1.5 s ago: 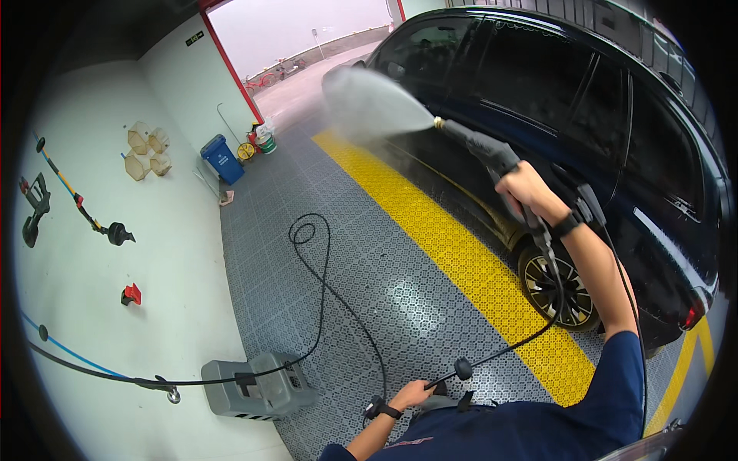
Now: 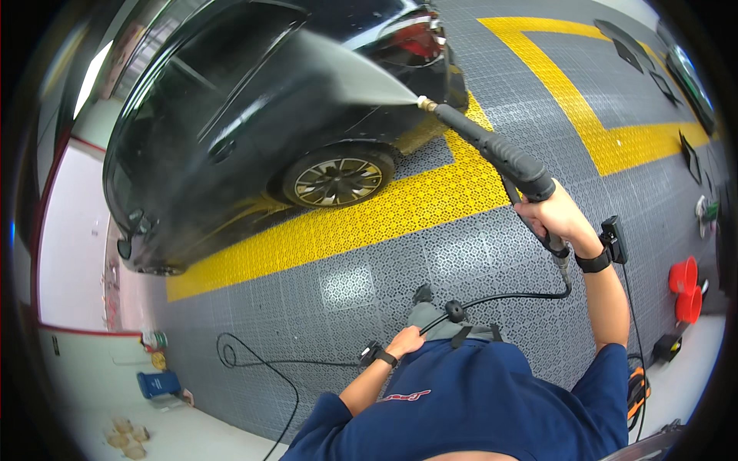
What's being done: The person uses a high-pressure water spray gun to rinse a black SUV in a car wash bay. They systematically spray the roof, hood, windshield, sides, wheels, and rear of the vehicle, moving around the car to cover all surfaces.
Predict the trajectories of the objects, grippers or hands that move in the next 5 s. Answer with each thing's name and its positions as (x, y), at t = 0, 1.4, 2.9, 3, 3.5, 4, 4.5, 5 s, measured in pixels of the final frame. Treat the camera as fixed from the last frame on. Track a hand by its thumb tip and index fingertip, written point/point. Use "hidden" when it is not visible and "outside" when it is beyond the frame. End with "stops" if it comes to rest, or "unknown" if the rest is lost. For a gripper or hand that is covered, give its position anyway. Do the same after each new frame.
black pressure washer spray gun: (513, 164) (604, 182) (592, 78) (587, 71) (587, 30) (584, 0) outside outside
black high-pressure hose: (438, 322) (565, 250) (580, 167) (580, 163) (592, 143) (589, 124) (582, 110) (572, 108)
left hand: (426, 335)/(422, 337) (558, 258)/(551, 259) (579, 173)/(573, 178) (579, 169)/(574, 175) (596, 152)/(592, 157) (595, 132)/(591, 137) (588, 120)/(585, 123) (579, 119)/(576, 123)
right hand: (520, 214)/(526, 211) (623, 196)/(617, 195) (607, 89)/(607, 92) (603, 83)/(604, 85) (601, 43)/(602, 42) (596, 15)/(596, 13) outside outside

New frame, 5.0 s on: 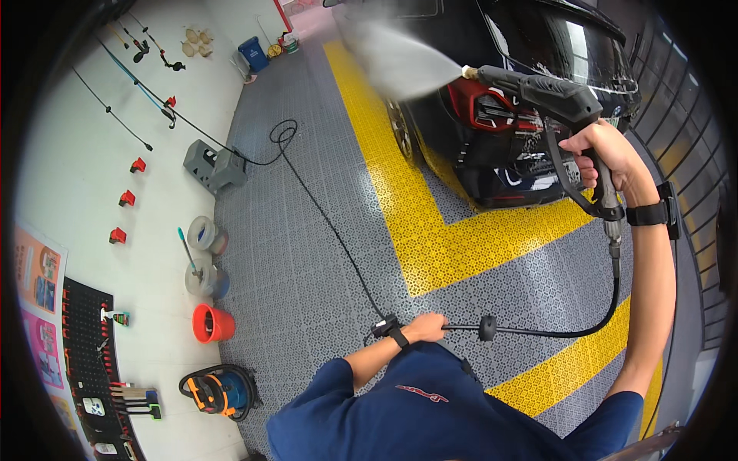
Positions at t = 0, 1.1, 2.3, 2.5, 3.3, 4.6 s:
black pressure washer spray gun: (556, 99) hidden (653, 50) (661, 58) (700, 129) (693, 245)
black high-pressure hose: (464, 327) (461, 301) (529, 309) (554, 294) (583, 313) (507, 404)
left hand: (445, 333)/(442, 330) (450, 307)/(440, 313) (517, 320)/(505, 324) (545, 304)/(533, 308) (573, 319)/(559, 320) (494, 412)/(481, 411)
right hand: (571, 143)/(578, 149) (648, 46)/(658, 58) (659, 70)/(657, 67) (669, 80)/(668, 80) (703, 154)/(705, 156) (687, 216)/(688, 228)

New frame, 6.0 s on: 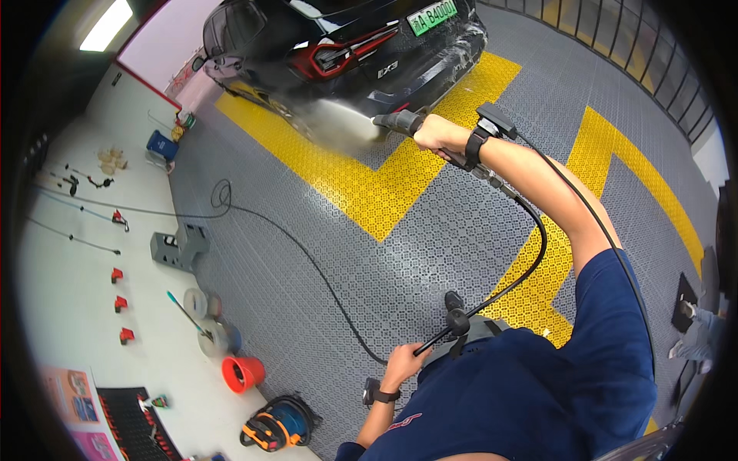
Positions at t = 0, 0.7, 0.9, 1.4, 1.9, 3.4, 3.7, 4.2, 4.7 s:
black pressure washer spray gun: (406, 123) (453, 138) (499, 116) (591, 105) (601, 93) (583, 64) (583, 58) (595, 41) (580, 30)
black high-pressure hose: (435, 340) (451, 379) (504, 374) (588, 337) (592, 303) (592, 179) (595, 164) (596, 150) (592, 147)
left hand: (431, 349)/(427, 352) (449, 389)/(444, 391) (505, 384)/(502, 390) (591, 343)/(585, 355) (594, 313)/(586, 325) (596, 179)/(588, 190) (599, 164)/(591, 173) (599, 150)/(593, 159) (595, 149)/(588, 157)
right hand: (423, 142)/(429, 144) (461, 164)/(468, 167) (506, 143)/(515, 146) (601, 126)/(601, 131) (609, 111)/(608, 116) (595, 76)/(593, 79) (598, 71)/(595, 73) (603, 53)/(604, 55) (589, 43)/(591, 43)

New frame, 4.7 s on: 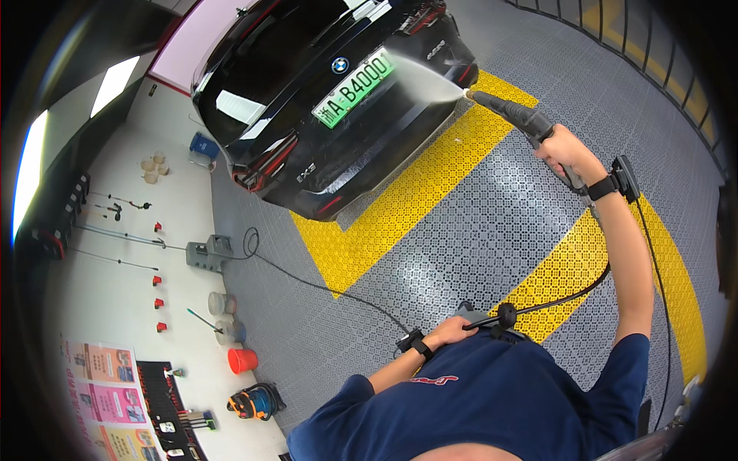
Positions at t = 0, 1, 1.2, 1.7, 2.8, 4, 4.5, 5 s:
black pressure washer spray gun: (528, 121) (423, 178) (436, 174) (531, 148) (581, 14) (625, 38) (615, 27) (588, 15)
black high-pressure hose: (484, 322) (468, 329) (470, 332) (481, 333) (507, 285) (620, 275) (617, 218) (614, 164)
left hand: (478, 330)/(470, 332) (461, 337)/(455, 336) (463, 339)/(456, 340) (472, 340)/(464, 341) (485, 292)/(484, 290) (625, 295)/(623, 300) (619, 228)/(615, 232) (617, 174)/(612, 175)
right hand: (541, 153)/(548, 152) (456, 193)/(458, 195) (461, 195)/(466, 195) (545, 175)/(549, 180) (594, 38)/(604, 38) (640, 59)/(640, 54) (627, 42)/(629, 40) (603, 26)/(605, 26)

